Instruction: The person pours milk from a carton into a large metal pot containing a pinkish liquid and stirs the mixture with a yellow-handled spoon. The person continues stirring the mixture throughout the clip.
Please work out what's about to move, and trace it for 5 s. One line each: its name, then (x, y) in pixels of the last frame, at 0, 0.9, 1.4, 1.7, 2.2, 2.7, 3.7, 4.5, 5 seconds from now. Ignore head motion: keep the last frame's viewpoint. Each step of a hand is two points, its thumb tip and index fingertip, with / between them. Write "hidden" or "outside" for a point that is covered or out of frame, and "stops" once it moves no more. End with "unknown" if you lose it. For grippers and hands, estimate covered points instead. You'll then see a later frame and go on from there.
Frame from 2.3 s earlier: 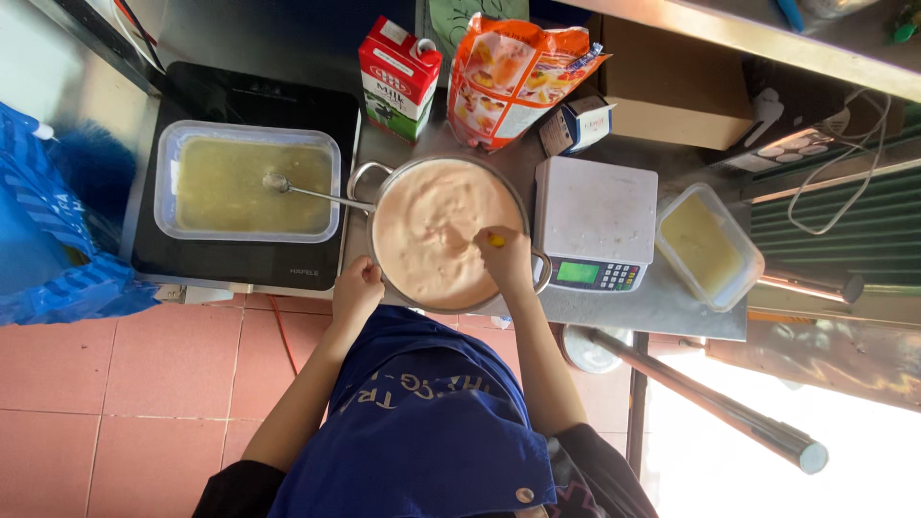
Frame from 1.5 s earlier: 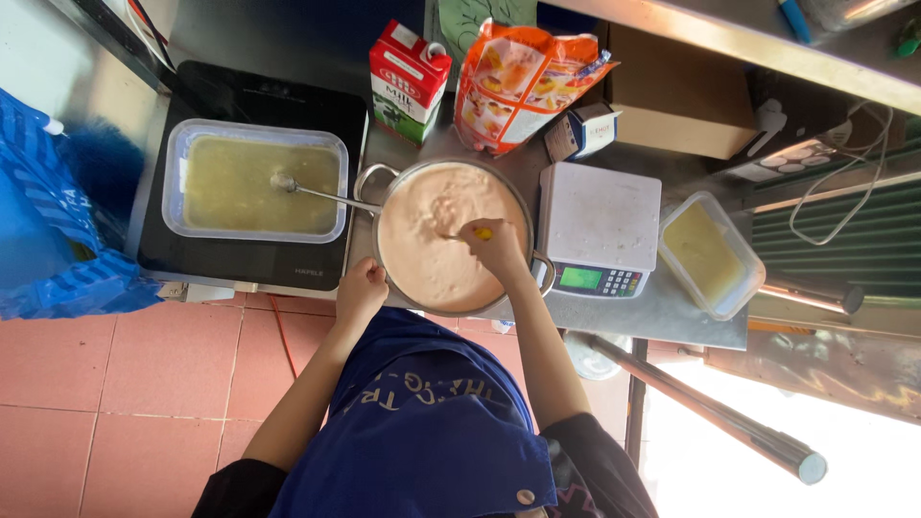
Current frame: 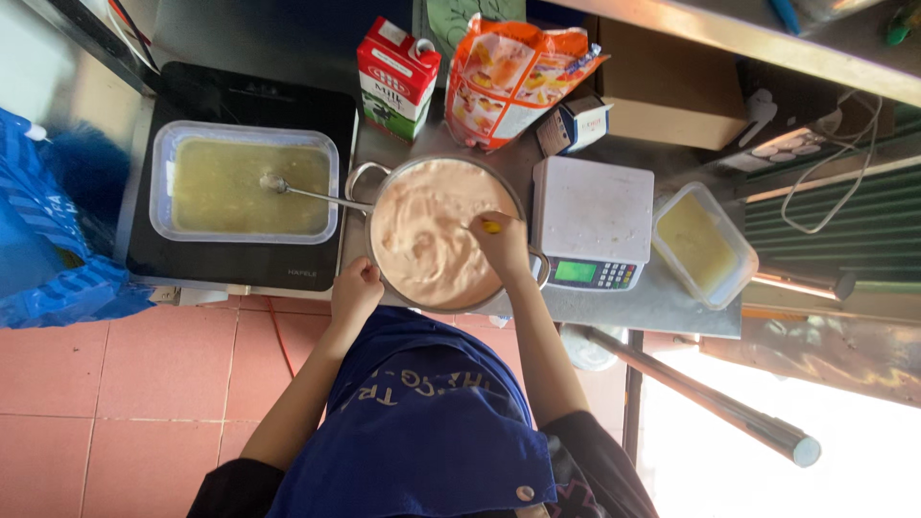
yellow-handled metal spoon: (479, 227) (493, 237) (509, 229) (494, 239) (480, 247) (508, 229) (440, 267) (460, 234) (503, 243)
right hand: (468, 229)/(468, 227) (489, 246)/(490, 237) (493, 234)/(495, 233) (479, 243)/(481, 241) (472, 251)/(474, 241) (504, 258)/(500, 247) (443, 264)/(436, 263) (468, 254)/(466, 245) (511, 242)/(512, 241)

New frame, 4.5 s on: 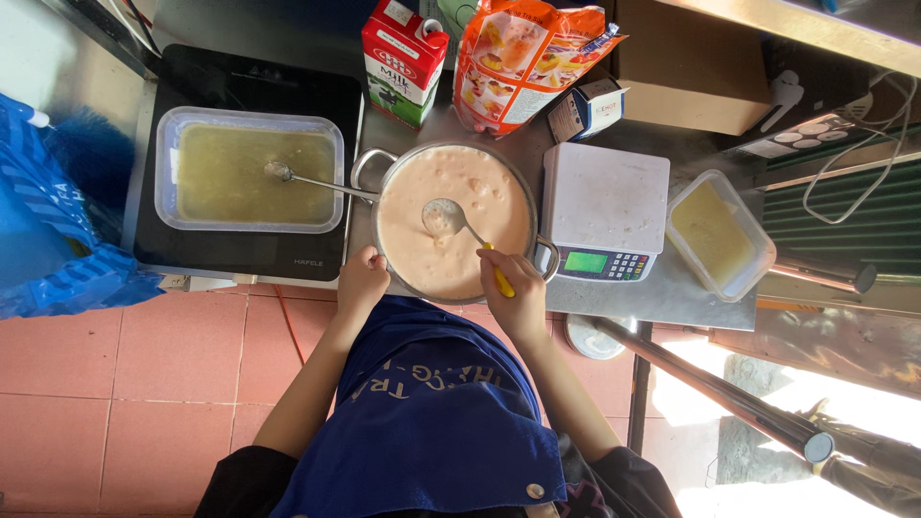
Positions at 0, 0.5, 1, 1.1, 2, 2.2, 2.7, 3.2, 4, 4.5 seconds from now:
yellow-handled metal spoon: (478, 240) (520, 247) (506, 226) (518, 218) (503, 211) (492, 201) (480, 196) (468, 222) (457, 243) (500, 236)
right hand: (486, 261)/(484, 251) (529, 247)/(530, 245) (511, 209)/(506, 216) (515, 203)/(511, 211) (505, 192)/(504, 199) (503, 190)/(502, 195) (479, 187)/(480, 190) (464, 204)/(461, 210) (466, 226)/(465, 226) (495, 237)/(497, 229)

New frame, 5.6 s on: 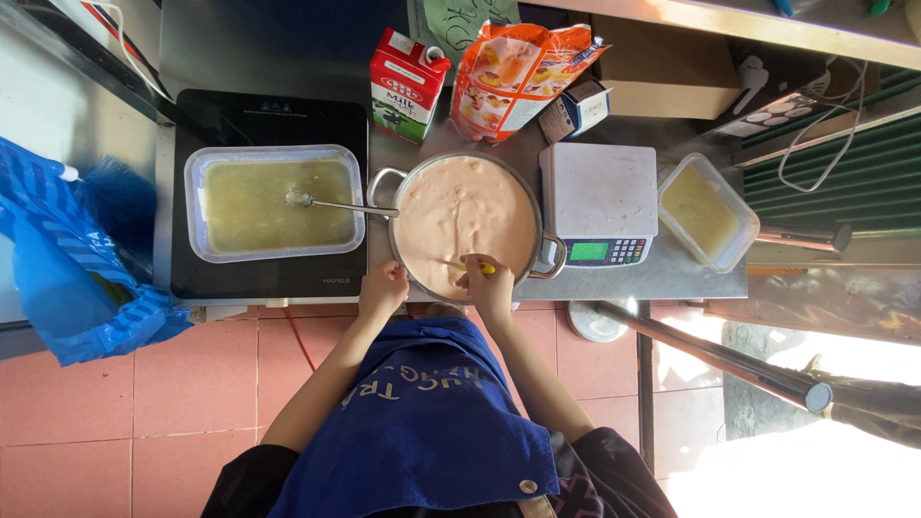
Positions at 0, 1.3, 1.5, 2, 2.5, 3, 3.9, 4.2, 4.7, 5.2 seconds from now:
yellow-handled metal spoon: (463, 265) (505, 235) (518, 249) (511, 235) (497, 226) (481, 212) (478, 229) (479, 234) (501, 234) (485, 250)
right hand: (472, 257)/(464, 260) (512, 253)/(512, 241) (526, 246)/(526, 244) (506, 224)/(507, 224) (496, 209)/(499, 211) (486, 207)/(489, 208) (479, 223)/(482, 221) (479, 226)/(482, 223) (493, 227)/(495, 225) (490, 238)/(492, 236)

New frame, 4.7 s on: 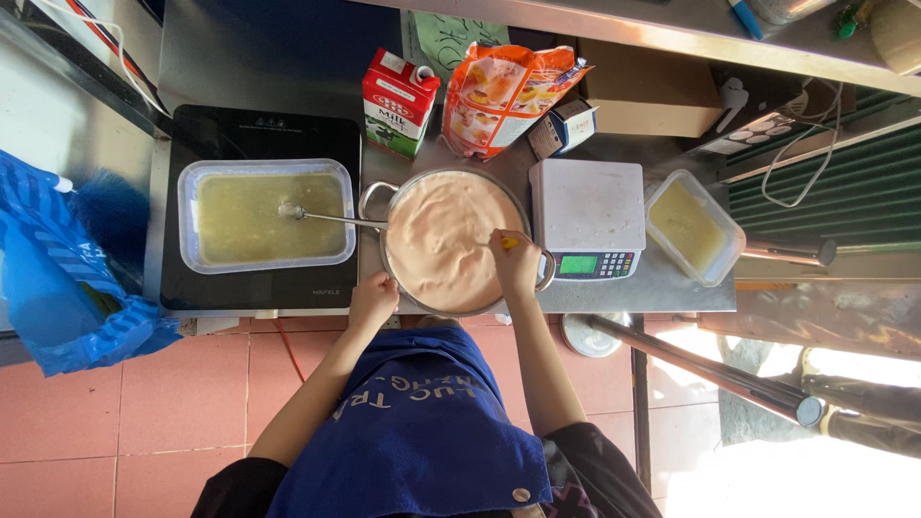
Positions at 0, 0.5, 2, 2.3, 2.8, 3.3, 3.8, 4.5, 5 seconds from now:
yellow-handled metal spoon: (494, 245) (478, 260) (472, 286) (453, 274) (453, 252) (464, 243) (470, 243) (475, 248) (478, 243)
right hand: (486, 238)/(487, 236) (482, 249)/(485, 247) (472, 276)/(478, 279) (450, 261)/(455, 268) (466, 249)/(464, 248) (476, 252)/(473, 247) (479, 254)/(480, 251) (478, 258)/(481, 254) (488, 240)/(489, 239)

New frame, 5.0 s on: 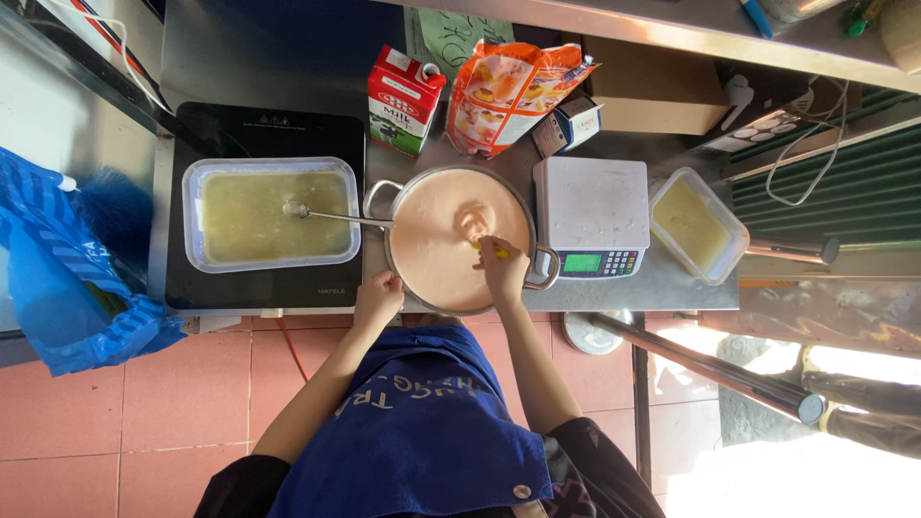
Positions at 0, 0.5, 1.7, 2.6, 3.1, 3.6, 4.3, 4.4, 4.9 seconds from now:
yellow-handled metal spoon: (482, 243) (474, 226) (529, 228) (466, 229) (486, 219) (516, 231) (513, 268) (512, 277) (474, 278)
right hand: (493, 240)/(493, 239) (485, 221)/(486, 219) (531, 214)/(531, 228) (484, 222)/(479, 219) (494, 238)/(494, 225) (519, 266)/(508, 248) (520, 289)/(518, 282) (513, 290)/(515, 285) (463, 273)/(470, 276)

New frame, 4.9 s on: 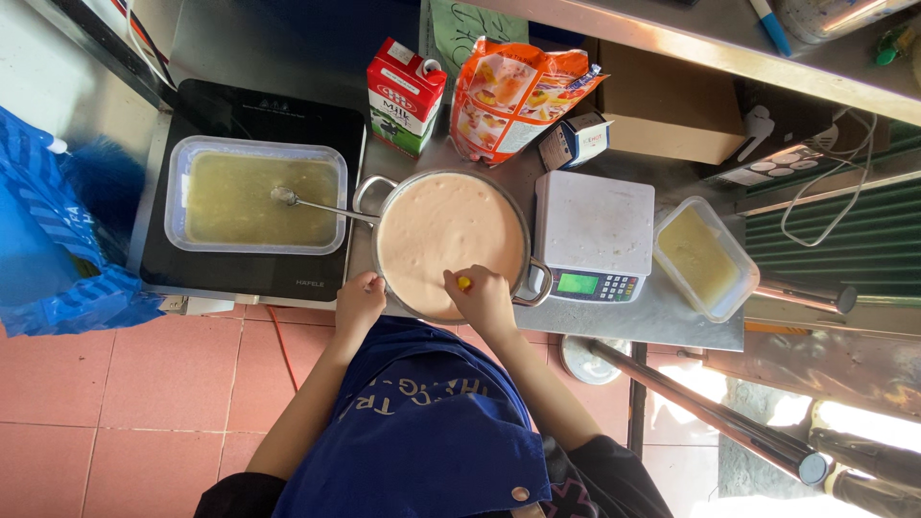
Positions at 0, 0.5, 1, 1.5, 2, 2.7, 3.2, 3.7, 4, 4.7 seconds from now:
yellow-handled metal spoon: (459, 282) (443, 266) (470, 256) (482, 250) (513, 245) (479, 289) (483, 275) (492, 265) (511, 255) (487, 238)
right hand: (448, 276)/(456, 280) (451, 255)/(450, 258) (488, 254)/(485, 252) (497, 258)/(494, 252) (504, 261)/(507, 252) (484, 284)/(482, 281) (507, 273)/(501, 272) (511, 271)/(509, 267) (518, 258)/(520, 256) (490, 229)/(488, 231)

